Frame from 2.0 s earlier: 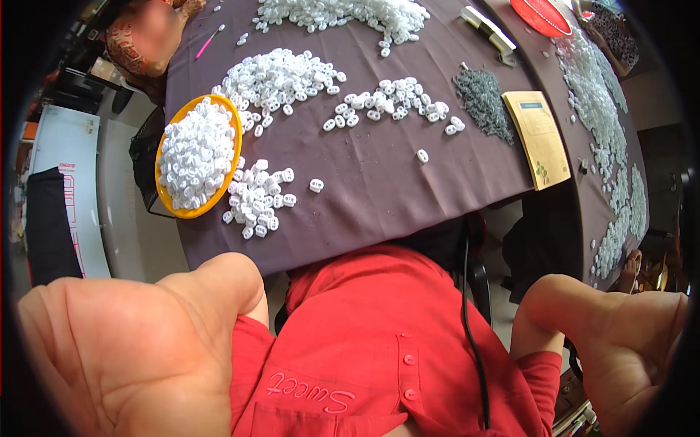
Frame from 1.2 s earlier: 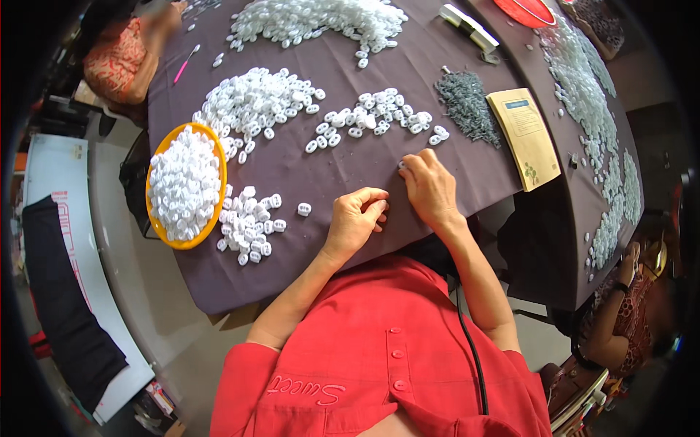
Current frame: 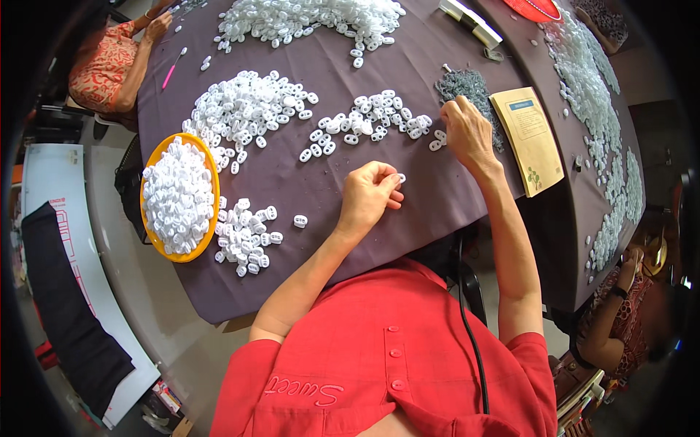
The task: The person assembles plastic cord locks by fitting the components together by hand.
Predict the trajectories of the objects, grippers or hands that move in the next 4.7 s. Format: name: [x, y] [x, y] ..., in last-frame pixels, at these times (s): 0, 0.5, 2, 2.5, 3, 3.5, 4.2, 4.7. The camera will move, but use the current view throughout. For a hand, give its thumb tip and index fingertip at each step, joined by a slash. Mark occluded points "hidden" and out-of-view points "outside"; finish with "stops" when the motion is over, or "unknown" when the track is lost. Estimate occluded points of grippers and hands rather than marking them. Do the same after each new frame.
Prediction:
left hand: [398, 173]/[398, 175] [405, 133]/[404, 124] [382, 183]/[388, 180] [379, 182]/[385, 185] [381, 184]/[387, 188] [378, 181]/[385, 183] stops
right hand: [448, 115]/[448, 112] [444, 159]/[443, 156] [396, 182]/[390, 178] [392, 185]/[390, 174] [391, 187]/[388, 178] [391, 188]/[389, 179] [426, 174]/[423, 166] [404, 174]/[404, 168]

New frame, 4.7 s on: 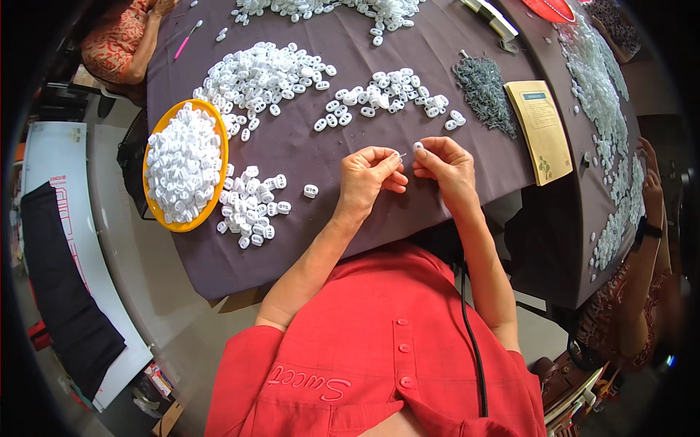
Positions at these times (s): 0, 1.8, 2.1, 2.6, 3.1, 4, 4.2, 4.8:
white oval cord lock housing: [418, 146] [408, 156] stops
right hand: [419, 150]/[420, 145] [410, 164]/[407, 145] [405, 165]/[406, 146] [405, 168]/[404, 150] [407, 168]/[404, 153] [406, 168]/[404, 151] [410, 169]/[409, 149] [407, 167]/[414, 144]

